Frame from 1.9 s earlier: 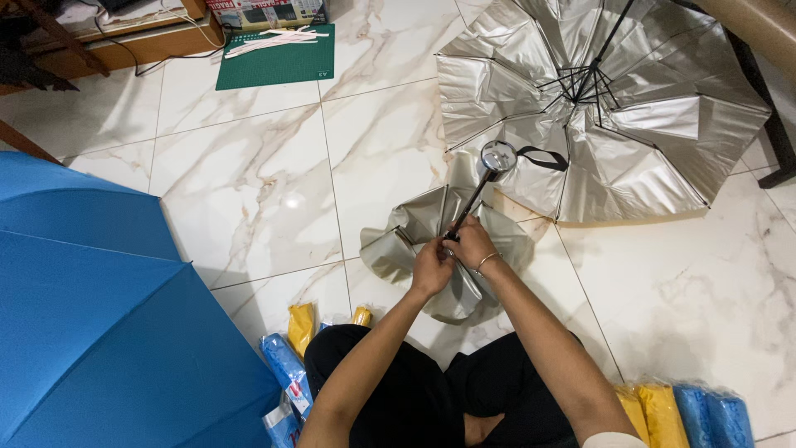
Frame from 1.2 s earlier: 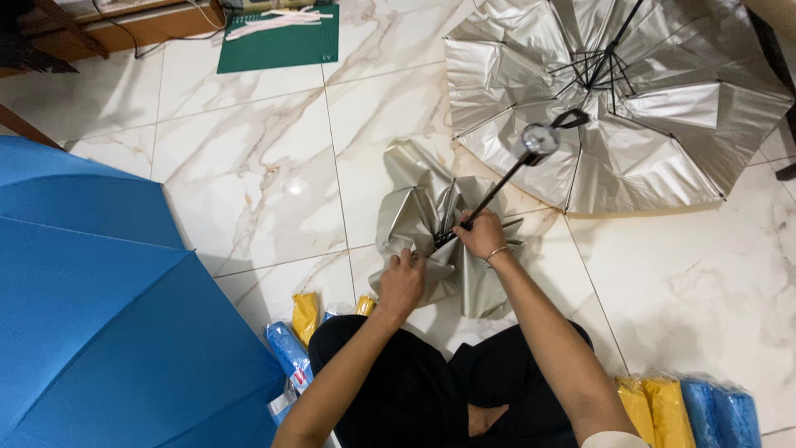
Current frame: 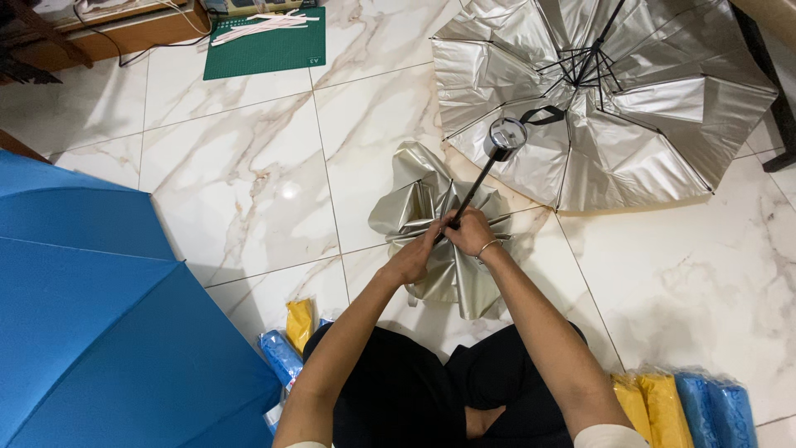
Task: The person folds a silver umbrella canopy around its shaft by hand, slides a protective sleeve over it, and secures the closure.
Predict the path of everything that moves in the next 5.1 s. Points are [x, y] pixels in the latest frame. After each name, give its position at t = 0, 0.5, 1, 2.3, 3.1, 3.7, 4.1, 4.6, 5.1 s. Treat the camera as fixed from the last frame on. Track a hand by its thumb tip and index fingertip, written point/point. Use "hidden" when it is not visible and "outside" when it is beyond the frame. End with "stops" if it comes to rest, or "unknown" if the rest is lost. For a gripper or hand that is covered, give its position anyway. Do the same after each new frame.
left hand: [416, 269]/[440, 224] [396, 253]/[403, 238] [394, 252]/[389, 263] [373, 240]/[361, 237] [407, 289]/[404, 273] [415, 271]/[416, 266] [456, 284]/[447, 258] [442, 257]/[447, 246] [438, 261]/[437, 248]
right hand: [442, 229]/[440, 222] [444, 228]/[445, 225] [454, 223]/[453, 219] [465, 223]/[465, 220] [454, 223]/[455, 219] [449, 228]/[450, 224] [447, 232]/[449, 228] [447, 245]/[446, 226] [450, 228]/[446, 220]

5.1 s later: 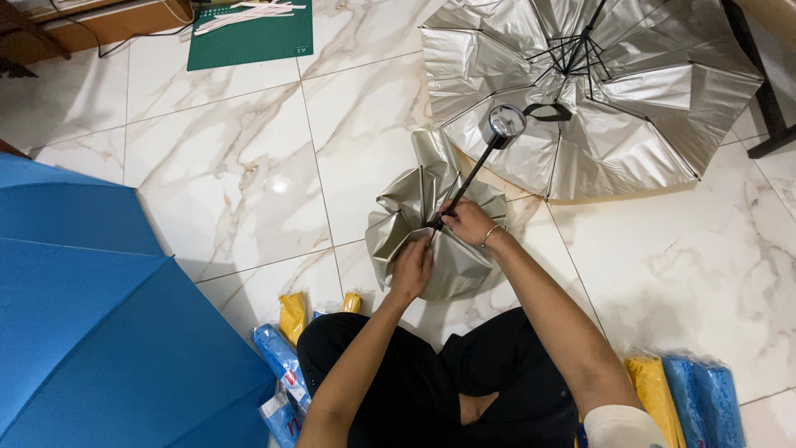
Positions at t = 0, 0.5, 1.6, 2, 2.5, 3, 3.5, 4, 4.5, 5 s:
collapsed silver umbrella with black shaft: [437, 218] [432, 215] [432, 214] [432, 217] [438, 212] [431, 217] [439, 235] [446, 236] [451, 239] [451, 241]
left hand: [430, 250]/[429, 237] [433, 238]/[437, 230] [398, 245]/[399, 236] [415, 236]/[419, 222] [424, 253]/[445, 213] [417, 250]/[423, 226] [444, 243]/[443, 232] [452, 253]/[449, 235] [427, 239]/[421, 221] [428, 246]/[429, 228]
right hand: [442, 217]/[438, 210] [438, 224]/[443, 219] [437, 220]/[440, 208] [434, 224]/[434, 214] [432, 218]/[434, 213] [433, 221]/[432, 215] [442, 235]/[448, 227] [447, 237]/[456, 233] [455, 237]/[460, 229] [445, 239]/[450, 227]

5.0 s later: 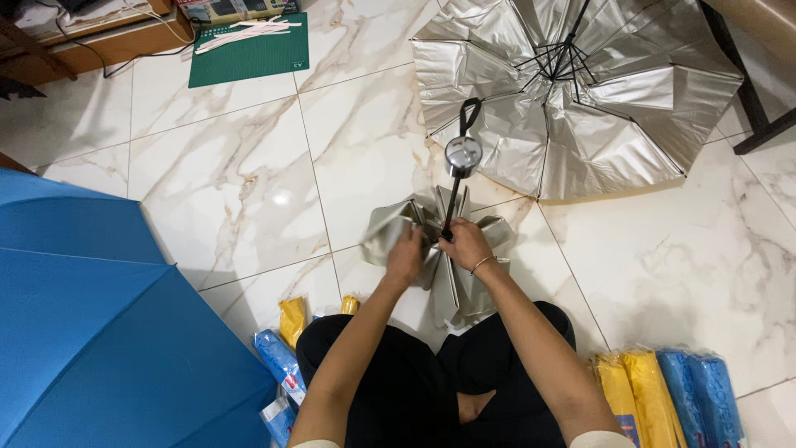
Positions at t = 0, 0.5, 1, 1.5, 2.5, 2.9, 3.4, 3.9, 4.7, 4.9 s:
left hand: [420, 247]/[421, 230] [425, 262]/[439, 238] [397, 249]/[409, 240] [413, 285]/[417, 281] [392, 238]/[396, 229] [425, 250]/[433, 235] [406, 246]/[409, 236] [414, 248]/[423, 238] [389, 252]/[387, 248] [393, 251]/[382, 234]
right hand: [437, 240]/[442, 229] [440, 228]/[445, 222] [447, 226]/[450, 221] [449, 226]/[451, 219] [445, 246]/[440, 234] [444, 242]/[441, 230] [445, 238]/[442, 229] [444, 236]/[442, 229] [448, 233]/[445, 227] [453, 230]/[451, 223]

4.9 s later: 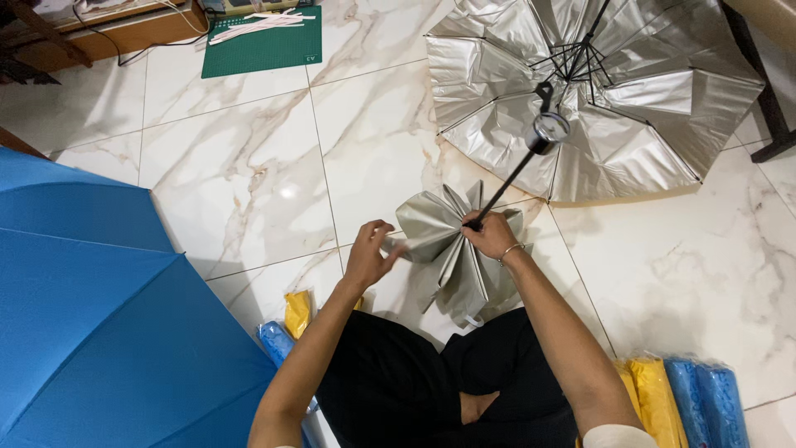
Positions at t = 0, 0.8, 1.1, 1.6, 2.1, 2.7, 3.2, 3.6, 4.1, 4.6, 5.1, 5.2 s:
left hand: [403, 248]/[393, 230] [394, 252]/[397, 248] [404, 260]/[396, 240] [406, 258]/[403, 257] [398, 267]/[393, 272] [419, 267]/[426, 247] [424, 273]/[434, 258] [434, 260]/[441, 238] [428, 257]/[425, 243] [400, 264]/[407, 258] [413, 255]/[404, 259] [413, 262]/[404, 253]

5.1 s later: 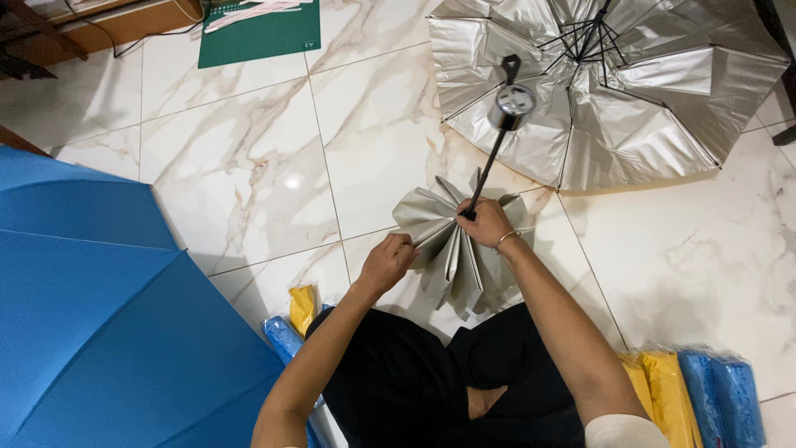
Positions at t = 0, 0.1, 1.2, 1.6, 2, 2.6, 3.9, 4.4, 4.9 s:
collapsed silver umbrella with black shaft: [459, 227] [459, 227] [463, 235] [465, 242] [469, 238] [463, 237] [458, 239] [464, 238] [465, 239]
left hand: [417, 250]/[408, 254] [417, 257]/[408, 248] [395, 249]/[393, 242] [448, 247]/[457, 225] [417, 241]/[432, 234] [448, 237]/[449, 224] [441, 220]/[449, 221] [442, 208]/[452, 213] [433, 248]/[431, 250]
right hand: [458, 218]/[456, 212] [460, 218]/[457, 212] [465, 229]/[462, 222] [463, 241]/[459, 233] [468, 235]/[466, 229] [460, 235]/[456, 222] [453, 238]/[447, 230] [462, 239]/[457, 230] [461, 233]/[458, 224]

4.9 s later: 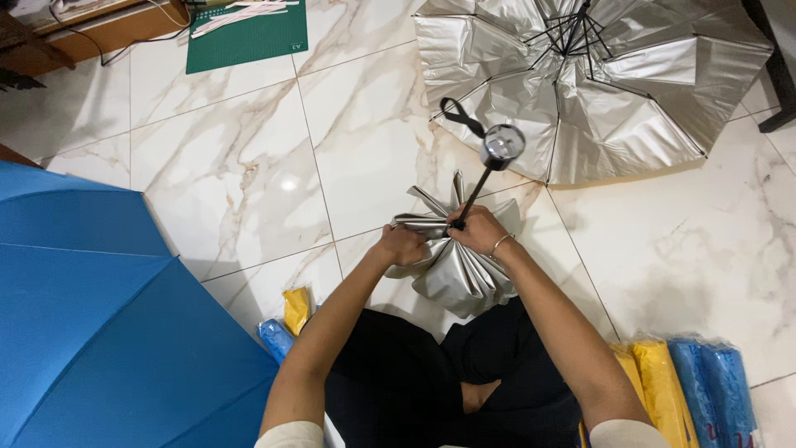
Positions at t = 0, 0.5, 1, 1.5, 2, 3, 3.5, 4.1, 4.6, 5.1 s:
left hand: [423, 247]/[421, 248] [396, 237]/[399, 237] [391, 257]/[387, 254] [403, 250]/[418, 232] [426, 257]/[437, 235] [385, 227]/[386, 228] [398, 226]/[401, 217] [401, 232]/[402, 201] [417, 268]/[409, 220] [383, 236]/[384, 231]

